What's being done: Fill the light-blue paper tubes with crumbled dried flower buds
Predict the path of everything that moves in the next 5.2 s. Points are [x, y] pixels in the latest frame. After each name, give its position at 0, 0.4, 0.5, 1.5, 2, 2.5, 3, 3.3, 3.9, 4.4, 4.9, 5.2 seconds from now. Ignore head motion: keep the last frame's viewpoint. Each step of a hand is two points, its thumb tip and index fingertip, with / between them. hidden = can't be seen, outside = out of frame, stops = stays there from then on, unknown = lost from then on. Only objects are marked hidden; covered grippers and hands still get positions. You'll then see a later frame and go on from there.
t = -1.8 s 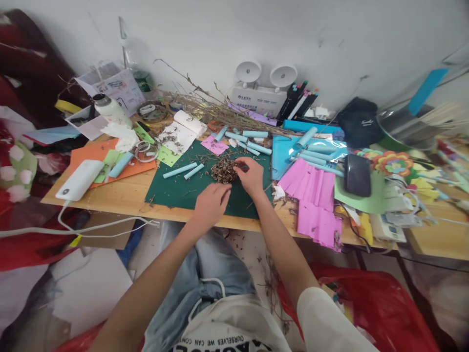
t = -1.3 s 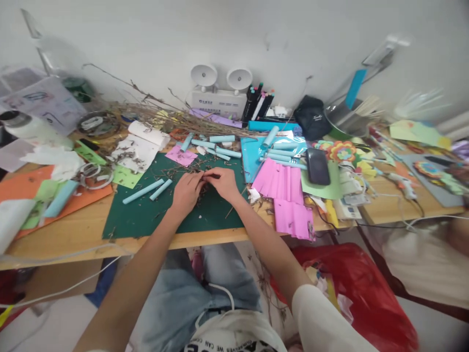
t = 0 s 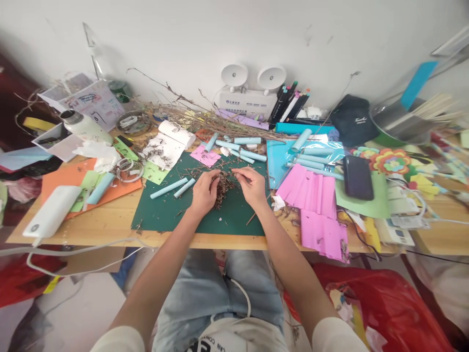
left hand: [217, 179]/[222, 173] [224, 181]/[227, 179] [223, 180]/[224, 180] [215, 176]/[219, 174] [226, 183]/[228, 178] [220, 179]/[223, 178] [211, 176]/[217, 173] [208, 177]/[219, 167] [223, 181]/[224, 180] stops
right hand: [236, 174]/[230, 172] [229, 179]/[227, 180] [229, 179]/[227, 182] [230, 182]/[229, 180] [232, 178]/[229, 180] [222, 187]/[223, 180] [233, 181]/[228, 175] [232, 180]/[227, 180] [231, 176]/[230, 176] [233, 175]/[227, 170] [228, 175]/[223, 170] [227, 179]/[223, 179]

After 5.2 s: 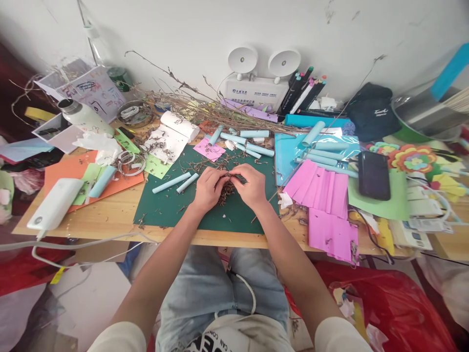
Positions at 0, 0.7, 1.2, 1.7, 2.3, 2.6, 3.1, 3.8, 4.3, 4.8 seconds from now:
left hand: [227, 178]/[229, 175] [220, 174]/[223, 177] [224, 175]/[226, 174] [225, 175]/[228, 174] [226, 176]/[228, 174] [223, 174]/[226, 173] [224, 176]/[224, 165] [224, 176]/[229, 173] [227, 177]/[230, 173] [218, 171]/[222, 166]
right hand: [232, 175]/[228, 175] [233, 172]/[232, 172] [235, 170]/[232, 167] [234, 172]/[232, 173] [231, 174]/[229, 174] [237, 171]/[232, 171] [230, 175]/[226, 171] [230, 174]/[225, 172] [232, 172]/[227, 173] [234, 173]/[229, 169]

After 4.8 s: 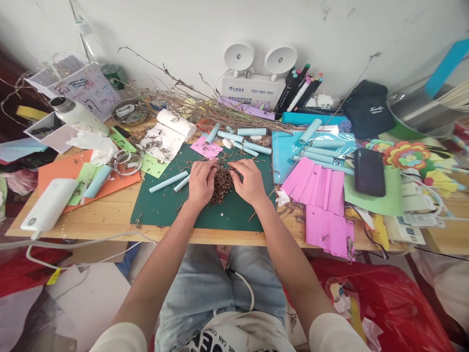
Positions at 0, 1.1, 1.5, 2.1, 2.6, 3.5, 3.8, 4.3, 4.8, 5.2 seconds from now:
left hand: [215, 169]/[220, 164] [219, 171]/[224, 169] [215, 170]/[219, 172] [208, 177]/[209, 172] [224, 168]/[226, 167] [215, 175]/[220, 174] [224, 169]/[228, 161] [220, 168]/[226, 163] [221, 166]/[224, 164] [225, 169]/[224, 162]

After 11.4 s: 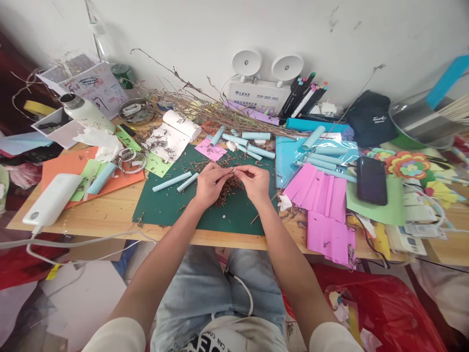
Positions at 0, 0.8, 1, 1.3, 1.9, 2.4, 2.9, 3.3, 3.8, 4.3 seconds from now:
left hand: [231, 173]/[234, 169] [225, 169]/[228, 170] [228, 170]/[230, 167] [229, 171]/[230, 172] [228, 171]/[231, 173] [223, 168]/[228, 165] [228, 171]/[230, 172] [225, 168]/[228, 168] [225, 169]/[226, 168] [211, 162]/[217, 154]
right hand: [234, 170]/[234, 169] [237, 169]/[234, 170] [239, 168]/[238, 168] [235, 169]/[235, 169] [233, 173]/[230, 174] [235, 169]/[233, 168] [232, 171]/[230, 170] [240, 167]/[235, 165] [241, 168]/[236, 168] [226, 176]/[223, 172]

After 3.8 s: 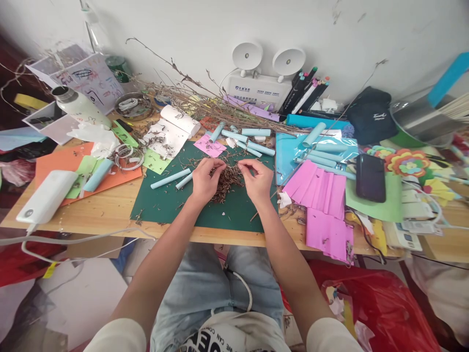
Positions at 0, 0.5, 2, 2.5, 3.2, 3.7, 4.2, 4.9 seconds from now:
left hand: [225, 165]/[226, 165] [212, 159]/[217, 150] [231, 169]/[232, 168] [231, 170]/[232, 164] [220, 164]/[226, 161] [228, 168]/[229, 167] [223, 165]/[226, 166] [222, 164]/[223, 169]
right hand: [241, 165]/[237, 165] [226, 173]/[223, 169] [237, 165]/[233, 165] [237, 164]/[235, 164] [244, 162]/[240, 161] [232, 169]/[230, 165] [239, 165]/[236, 166] [240, 165]/[238, 166]

